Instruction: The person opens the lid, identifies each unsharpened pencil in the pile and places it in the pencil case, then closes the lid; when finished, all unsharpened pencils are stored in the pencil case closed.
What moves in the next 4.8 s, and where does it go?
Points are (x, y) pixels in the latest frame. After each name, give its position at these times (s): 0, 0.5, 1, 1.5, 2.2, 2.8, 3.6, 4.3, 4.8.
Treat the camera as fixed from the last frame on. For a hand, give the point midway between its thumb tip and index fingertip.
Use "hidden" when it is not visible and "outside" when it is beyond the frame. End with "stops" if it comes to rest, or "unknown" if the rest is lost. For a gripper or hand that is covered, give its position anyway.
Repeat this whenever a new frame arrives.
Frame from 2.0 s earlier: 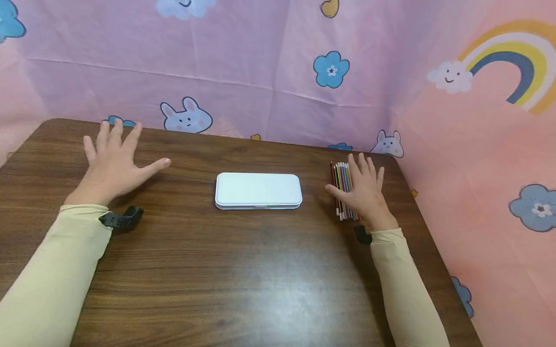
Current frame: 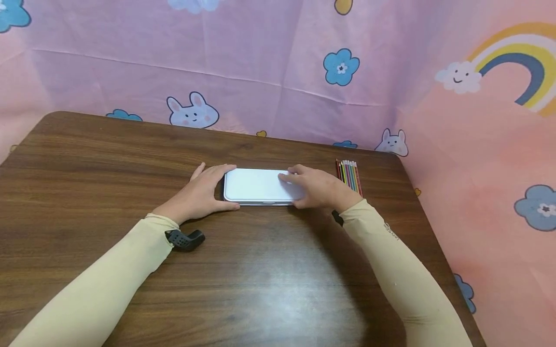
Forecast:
white hinged pencil case: (264, 186) (263, 188) (263, 188) (263, 188) (265, 185) (265, 183) (265, 172) stops
right hand: (277, 190) (277, 192) (276, 193) (276, 191) (281, 188) (285, 181) (297, 143) (290, 155) (310, 164)

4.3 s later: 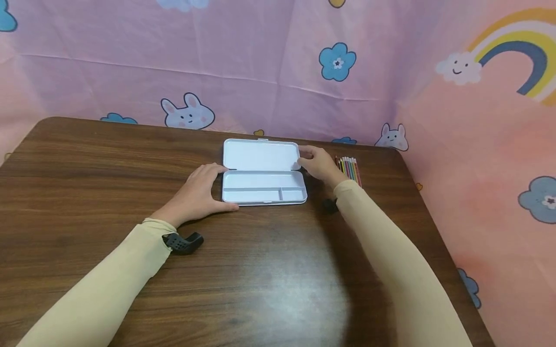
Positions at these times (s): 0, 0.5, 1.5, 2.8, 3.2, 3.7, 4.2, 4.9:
red pencil: hidden hidden (361, 186) (365, 184) (367, 184) (369, 182) (368, 171) (334, 162)
right hand: (288, 153) (308, 162) (354, 195) (363, 199) (363, 200) (368, 199) (368, 189) (340, 178)

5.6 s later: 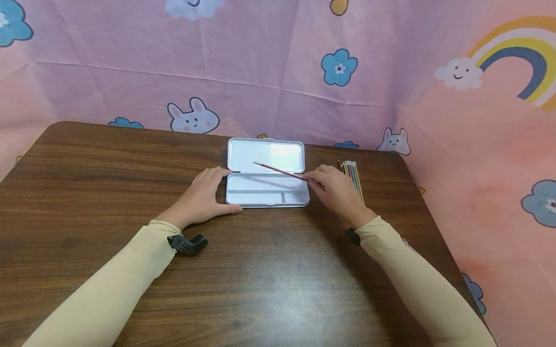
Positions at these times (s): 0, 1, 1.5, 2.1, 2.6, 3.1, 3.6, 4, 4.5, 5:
red pencil: (283, 173) (264, 184) (264, 186) stops
right hand: (298, 180) (273, 183) (272, 185) (273, 186) (274, 186) (274, 185) (292, 177) (333, 173) (356, 185) (355, 195)

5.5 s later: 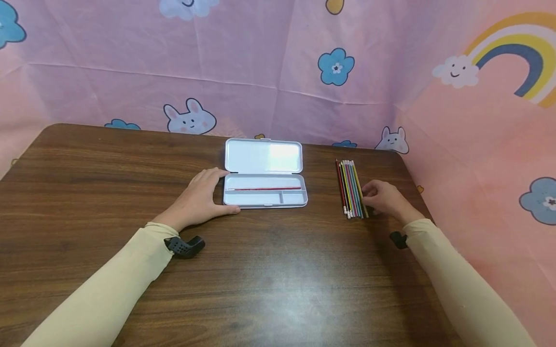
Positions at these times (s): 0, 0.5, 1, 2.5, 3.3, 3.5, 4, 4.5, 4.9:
yellow pencil: (360, 189) (363, 189) (368, 179) (266, 176) (262, 186) stops
right hand: (353, 196) (356, 196) (363, 190) (277, 181) (269, 184) (269, 185) (269, 186) (270, 186) (275, 183)

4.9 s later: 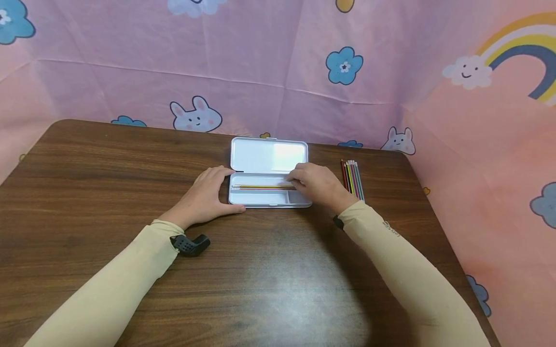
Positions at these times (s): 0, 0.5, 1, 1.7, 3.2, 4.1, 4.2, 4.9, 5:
green pencil: (361, 189) (361, 189) (361, 189) (364, 190) (369, 188) (345, 162) (340, 160) (272, 174) (270, 176)
right hand: (280, 182) (337, 175) (358, 187) (356, 194) (363, 194) (348, 172) (343, 171) (280, 179) (277, 180)

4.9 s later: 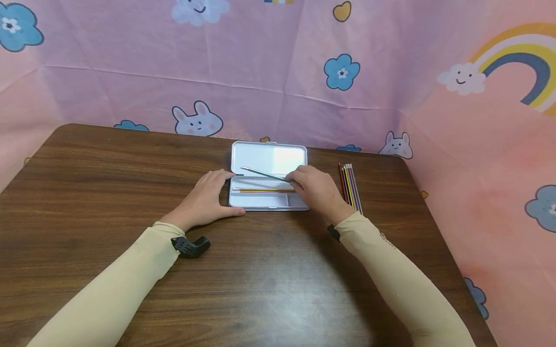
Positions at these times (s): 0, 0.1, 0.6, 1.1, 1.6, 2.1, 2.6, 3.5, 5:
green pencil: (271, 176) (269, 178) (268, 184) stops
right hand: (280, 182) (276, 183) (273, 183) (271, 185) (272, 186) (274, 185) (305, 184) (354, 197) (365, 201)

